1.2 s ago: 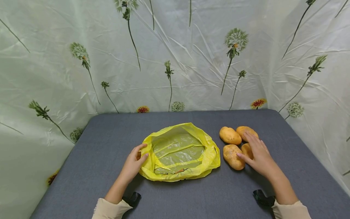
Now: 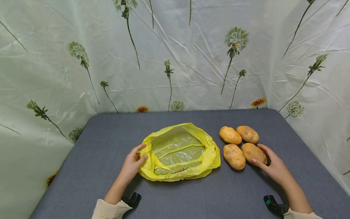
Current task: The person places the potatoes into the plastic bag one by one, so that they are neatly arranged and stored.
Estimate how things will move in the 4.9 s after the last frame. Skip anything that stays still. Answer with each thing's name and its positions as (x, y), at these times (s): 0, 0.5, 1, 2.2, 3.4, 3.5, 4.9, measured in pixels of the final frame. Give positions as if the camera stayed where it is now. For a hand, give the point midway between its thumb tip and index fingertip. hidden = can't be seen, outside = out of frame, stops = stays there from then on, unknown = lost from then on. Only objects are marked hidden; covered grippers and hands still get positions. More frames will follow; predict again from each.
yellow-brown potato: (254, 154) (255, 154) (255, 154) (255, 148) (243, 136) (242, 136) (197, 134)
right hand: (256, 152) (256, 154) (256, 154) (258, 148) (245, 136) (243, 136) (197, 134)

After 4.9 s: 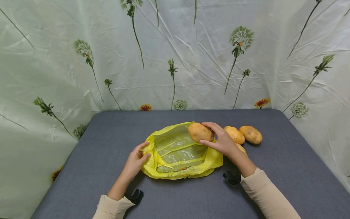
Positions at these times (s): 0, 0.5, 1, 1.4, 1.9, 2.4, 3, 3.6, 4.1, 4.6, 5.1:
yellow-brown potato: (201, 133) (190, 137) (182, 139) (178, 140) (175, 139) (173, 140) stops
right hand: (200, 133) (188, 137) (180, 139) (175, 140) (172, 139) (170, 139) (172, 136) (176, 134) (185, 134) (197, 134) (209, 137)

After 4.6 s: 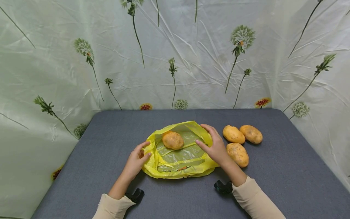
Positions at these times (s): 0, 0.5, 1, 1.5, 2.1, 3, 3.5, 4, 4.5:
right hand: (198, 134) (210, 137) (220, 140) (230, 144) (239, 150) (240, 155) (240, 154) (243, 152) (245, 150)

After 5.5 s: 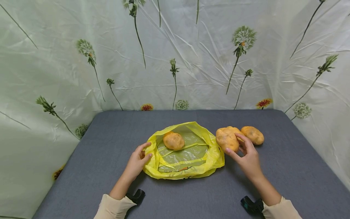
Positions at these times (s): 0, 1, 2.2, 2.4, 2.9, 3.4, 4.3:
yellow-brown potato: (227, 140) (205, 136) (194, 135) (193, 135) (192, 137) stops
right hand: (231, 143) (206, 137) (193, 134) (191, 134) (190, 135) (191, 135) (196, 133)

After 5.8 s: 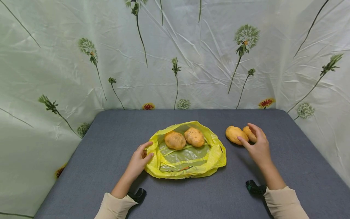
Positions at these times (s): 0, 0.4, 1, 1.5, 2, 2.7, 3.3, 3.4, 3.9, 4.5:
yellow-brown potato: (253, 134) (253, 134) (253, 134) (254, 135) (254, 135) (256, 133) (255, 130) (255, 130) (249, 128) (239, 127)
right hand: (243, 132) (254, 134) (261, 136) (260, 137) (261, 137) (263, 137) (263, 135) (262, 134) (256, 133) (247, 133)

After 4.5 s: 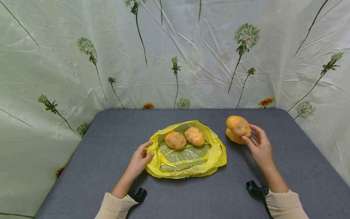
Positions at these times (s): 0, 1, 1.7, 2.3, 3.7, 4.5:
yellow-brown potato: (239, 127) (211, 138) (198, 145) (186, 150) (169, 160) (169, 159)
right hand: (247, 132) (219, 143) (205, 148) (192, 151) (173, 159) (175, 155)

